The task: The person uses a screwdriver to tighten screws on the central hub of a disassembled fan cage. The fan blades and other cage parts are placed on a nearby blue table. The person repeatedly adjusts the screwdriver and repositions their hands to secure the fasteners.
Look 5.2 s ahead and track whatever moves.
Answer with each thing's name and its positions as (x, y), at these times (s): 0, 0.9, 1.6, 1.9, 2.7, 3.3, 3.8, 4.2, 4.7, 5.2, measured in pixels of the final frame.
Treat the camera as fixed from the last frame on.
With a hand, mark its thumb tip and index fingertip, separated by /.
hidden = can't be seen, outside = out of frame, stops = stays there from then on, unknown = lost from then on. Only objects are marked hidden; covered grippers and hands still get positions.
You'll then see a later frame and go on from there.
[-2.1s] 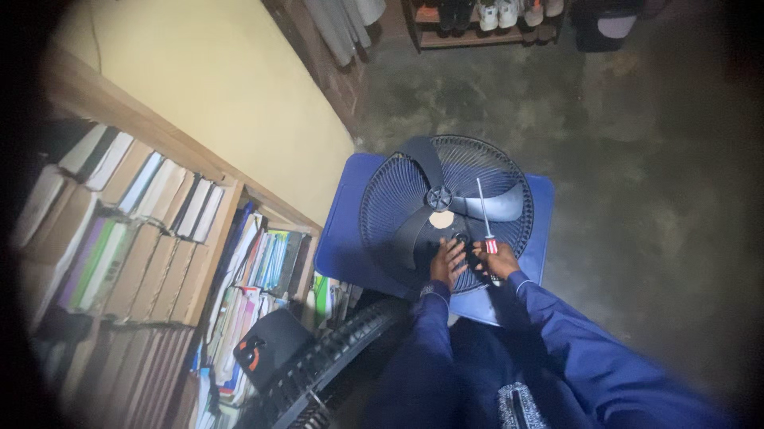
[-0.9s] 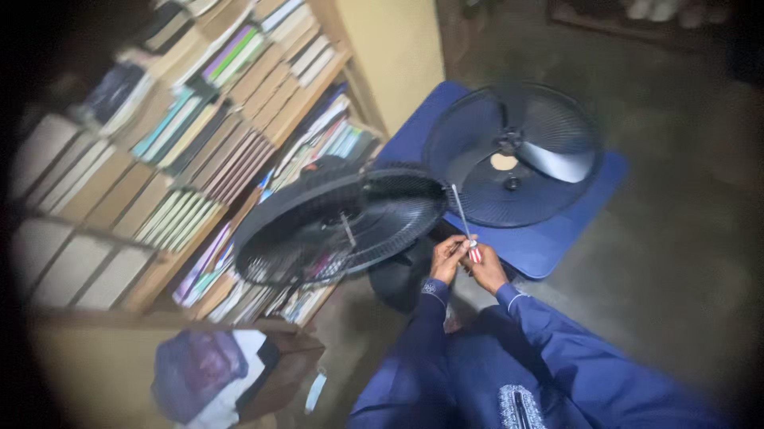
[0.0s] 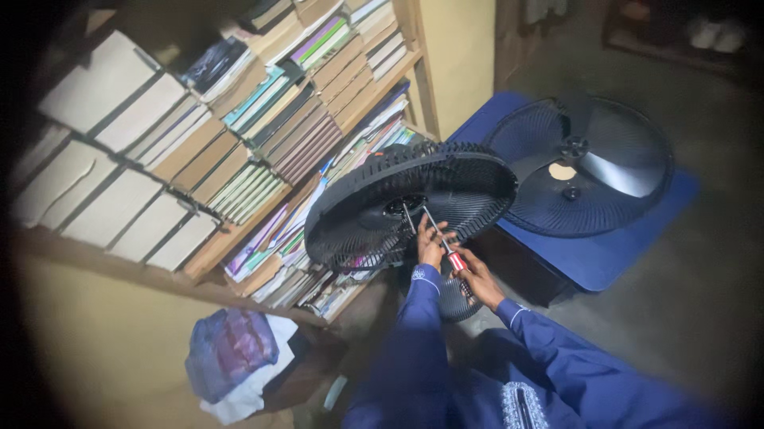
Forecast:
left hand: (442, 227)/(425, 211) (434, 224)/(420, 208) (435, 224)/(421, 209) (435, 224)/(422, 208) (431, 221)/(419, 206) (443, 216)/(429, 199) (438, 211)/(422, 197) (433, 210)/(419, 197) (445, 226)/(439, 218) (447, 237)/(452, 227)
right hand: (458, 272)/(451, 250) (464, 276)/(452, 251) (461, 275)/(452, 249) (460, 273)/(451, 245) (462, 265)/(459, 264) (475, 252)/(464, 255) (471, 252)/(456, 254) stops

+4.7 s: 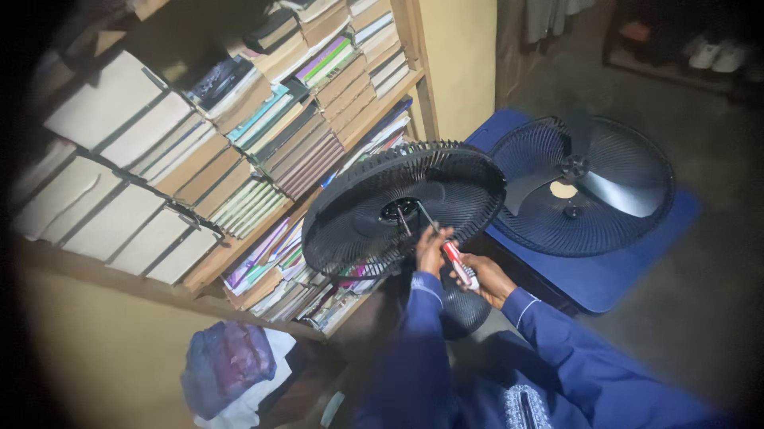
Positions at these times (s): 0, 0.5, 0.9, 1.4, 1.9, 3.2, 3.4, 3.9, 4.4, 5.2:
screwdriver with stars-and-stripes handle: (449, 247) (451, 245) (451, 245) (452, 245) (451, 245) (459, 249) stops
left hand: (444, 230)/(439, 222) (445, 242)/(451, 232) (447, 246)/(448, 235) (451, 246)/(450, 234) (452, 246)/(449, 231) (415, 201)/(425, 199) (416, 200)/(425, 199) (421, 197)/(425, 196) stops
right hand: (463, 255)/(451, 257) (462, 259)/(454, 263) (465, 258)/(455, 265) (465, 257)/(458, 255) (464, 259)/(457, 258) (477, 260)/(467, 253) (473, 266)/(467, 256) (480, 264)/(473, 257) (473, 262)/(467, 266) (474, 262)/(466, 267)

